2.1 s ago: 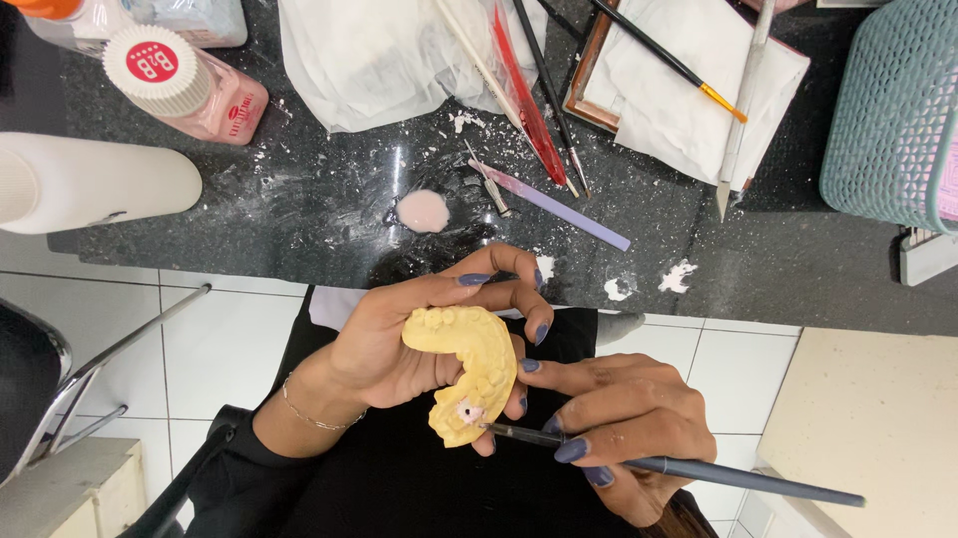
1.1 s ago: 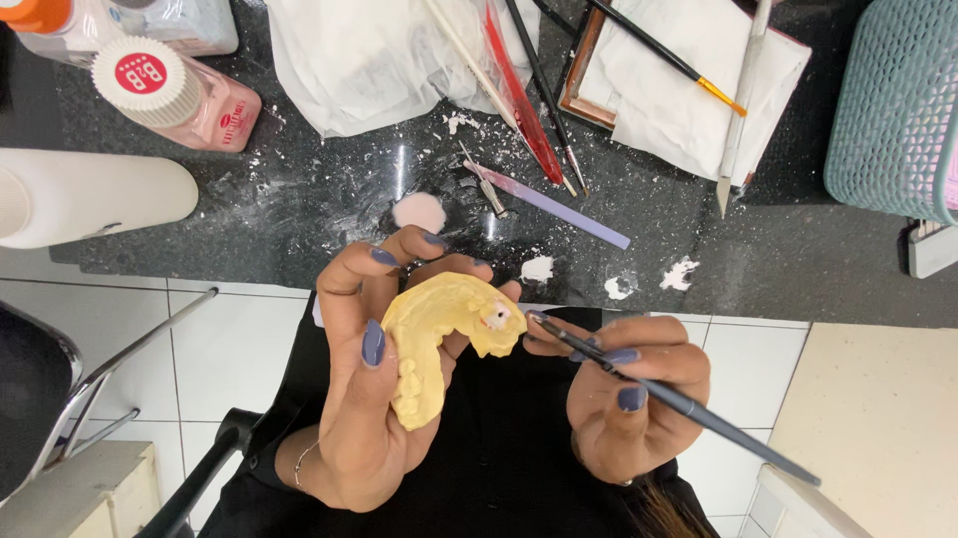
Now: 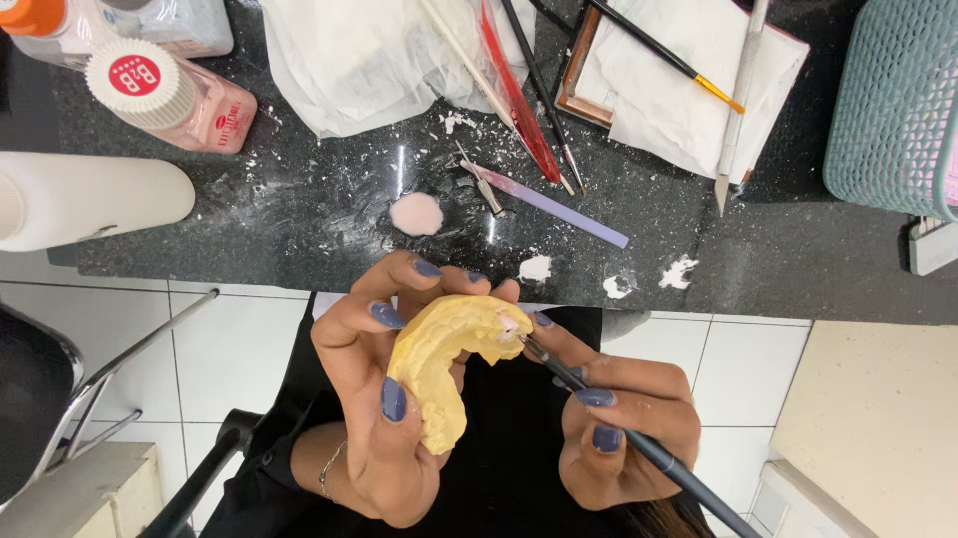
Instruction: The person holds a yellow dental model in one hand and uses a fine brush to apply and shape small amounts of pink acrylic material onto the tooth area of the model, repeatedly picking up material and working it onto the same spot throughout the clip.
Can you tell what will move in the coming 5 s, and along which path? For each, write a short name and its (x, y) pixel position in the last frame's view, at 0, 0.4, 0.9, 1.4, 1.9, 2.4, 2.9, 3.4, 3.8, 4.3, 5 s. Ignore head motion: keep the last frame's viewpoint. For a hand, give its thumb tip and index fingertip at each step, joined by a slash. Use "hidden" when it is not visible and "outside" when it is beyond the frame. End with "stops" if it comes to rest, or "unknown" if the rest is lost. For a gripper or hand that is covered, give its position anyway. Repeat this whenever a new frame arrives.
yellow dental model: (437, 336) (430, 384) (449, 357) (460, 352) stops
fine brush with blue-grey handle: (647, 445) (607, 489) (599, 475) (601, 474) (601, 471) (601, 471) (602, 474) (606, 474) stops
left hand: (405, 391)/(391, 326) (365, 471)/(363, 382) (370, 412)/(383, 348) (385, 401)/(400, 353) (396, 400)/(402, 349) (394, 401)/(405, 355) (397, 401)/(403, 350) (397, 396)/(409, 353) (401, 394)/(407, 345) (400, 393)/(407, 352) (400, 389)/(406, 343)
right hand: (616, 421)/(608, 388) (596, 480)/(602, 446) (562, 456)/(591, 435) (561, 447)/(598, 427) (564, 458)/(593, 428) (574, 459)/(601, 430) (569, 460)/(596, 428) (580, 454)/(598, 424) (587, 449)/(607, 415) stops

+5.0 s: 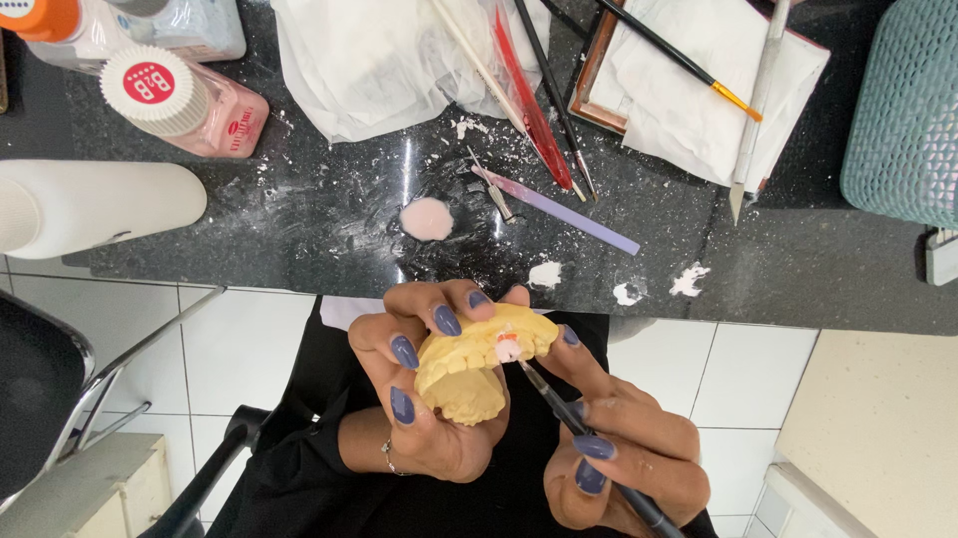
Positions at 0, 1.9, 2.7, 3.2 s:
yellow dental model: (473, 353) (355, 285) (417, 332) (440, 329)
fine brush with blue-grey handle: (620, 481) hidden (669, 389) (660, 428)
folded white tissue: hidden hidden (400, 236) (441, 249)
left hand: (408, 394)/(414, 347) (252, 292)/(336, 262) (355, 349)/(419, 258) (381, 330)/(431, 256)

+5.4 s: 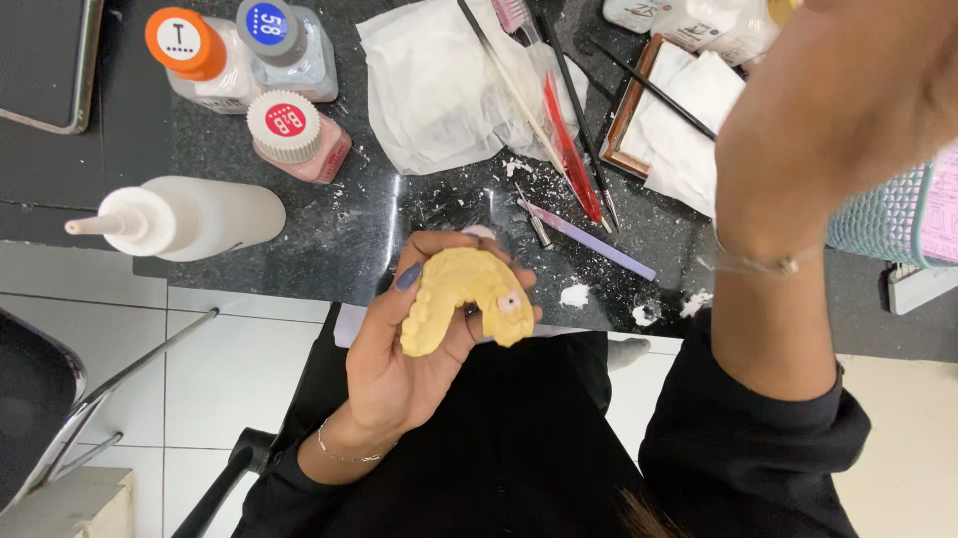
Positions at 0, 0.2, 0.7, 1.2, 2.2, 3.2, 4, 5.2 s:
yellow dental model: (461, 281) (475, 320) (504, 359) (512, 392) (445, 313) (410, 256) (497, 315) (512, 323)
fine brush with blue-grey handle: hidden (867, 260) (701, 356) (765, 448) (760, 354) (621, 315) (651, 417) (686, 432)
left hand: (409, 277)/(470, 254) (426, 301)/(488, 285) (454, 324)/(506, 296) (491, 319)/(557, 315) (400, 273)/(466, 244) (347, 217)/(404, 223) (443, 259)/(492, 275) (469, 268)/(509, 281)
right hand: outside/(874, 4) (801, 245)/(778, 220) (683, 370)/(650, 351) (704, 468)/(650, 441) (676, 328)/(664, 314) (563, 296)/(562, 287) (628, 421)/(621, 398) (653, 429)/(652, 411)

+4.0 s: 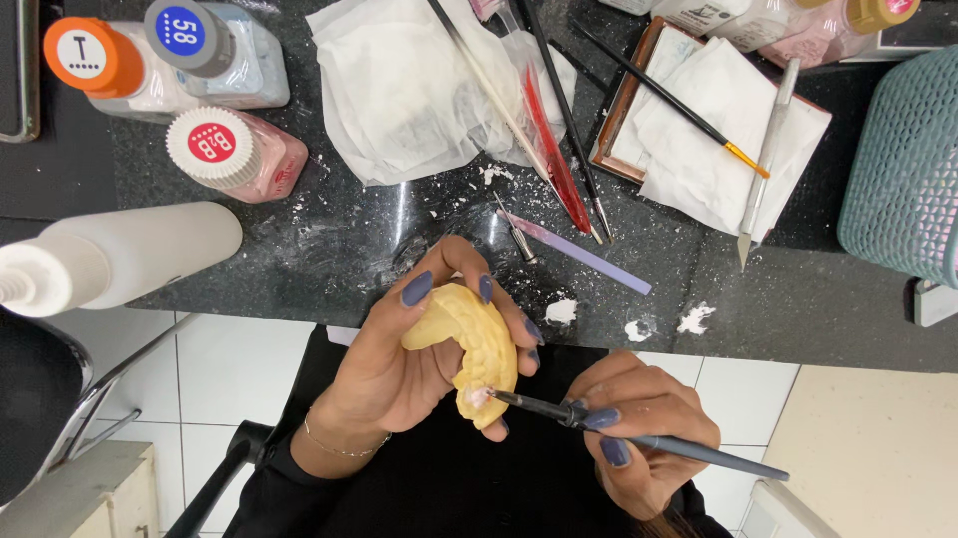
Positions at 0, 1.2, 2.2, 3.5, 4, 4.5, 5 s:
yellow dental model: (476, 332) (491, 341) (509, 354) (516, 356) (517, 356) (492, 326) (500, 382)
fine brush with blue-grey handle: (641, 436) (676, 455) (729, 433) (730, 427) (732, 427) (705, 414) (752, 409)
left hand: (418, 273)/(473, 287) (444, 284)/(491, 294) (467, 298)/(515, 309) (485, 302)/(527, 314) (485, 301)/(526, 313) (432, 330)/(480, 286) (435, 379)/(476, 318)
right hand: (616, 439)/(610, 414) (641, 449)/(642, 430) (715, 444)/(690, 410) (712, 438)/(690, 404) (714, 435)/(692, 405) (693, 409)/(690, 382) (744, 434)/(692, 406)

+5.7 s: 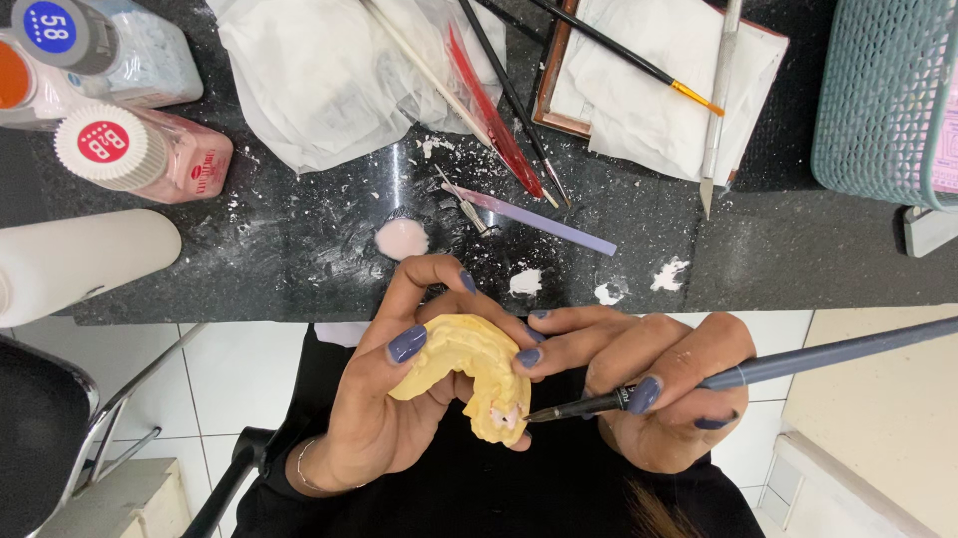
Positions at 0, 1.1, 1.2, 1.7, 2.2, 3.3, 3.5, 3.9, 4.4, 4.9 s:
yellow dental model: (473, 353) (472, 351) (472, 350) (474, 348) (474, 348) (478, 348) (479, 348) (448, 324) (431, 343) (431, 352)
fine brush with blue-grey handle: (748, 371) (746, 368) (746, 366) (744, 366) (744, 364) (741, 383) (745, 378) (734, 381) (637, 456) (723, 436)
left hand: (411, 323)/(465, 280) (418, 322)/(465, 279) (419, 324)/(465, 280) (419, 324)/(466, 280) (423, 321)/(468, 281) (428, 307)/(484, 282) (429, 313)/(482, 282) (391, 343)/(431, 282) (390, 405)/(394, 320) (403, 410)/(389, 327)
right hand: (706, 398)/(657, 377) (704, 394)/(652, 369) (705, 391)/(651, 368) (704, 391)/(650, 367) (706, 392)/(653, 368) (698, 407)/(654, 378) (703, 404)/(656, 375) (710, 398)/(677, 361) (606, 445)/(606, 405) (682, 430)/(676, 388)

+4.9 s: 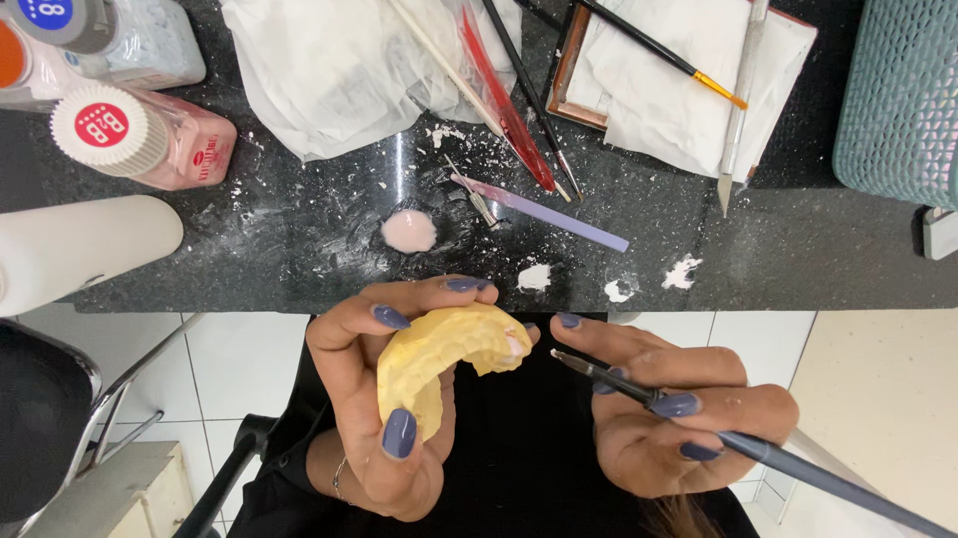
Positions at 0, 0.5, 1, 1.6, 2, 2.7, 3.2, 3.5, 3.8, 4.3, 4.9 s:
yellow dental model: (437, 347) (449, 357) (451, 359) (451, 362) (448, 362) (446, 360) stops
fine brush with blue-grey handle: (733, 439) (704, 460) (707, 454) (716, 451) (708, 454) (699, 466) (691, 470) (682, 472) (697, 471) (693, 472) (646, 481)
left hand: (408, 405)/(394, 321) (432, 411)/(408, 330) (433, 414)/(412, 331) (430, 415)/(409, 330) (428, 416)/(411, 335) (423, 416)/(408, 335) (414, 418)/(405, 334) (414, 421)/(405, 337) (399, 407)/(401, 330) stops
right hand: (691, 432)/(685, 389) (653, 432)/(663, 399) (650, 424)/(670, 395) (693, 441)/(677, 395) (678, 440)/(674, 395) (646, 446)/(666, 410) (669, 461)/(666, 414) (655, 461)/(660, 416) (658, 454)/(665, 414) (637, 447)/(658, 414) (603, 470)/(648, 440)

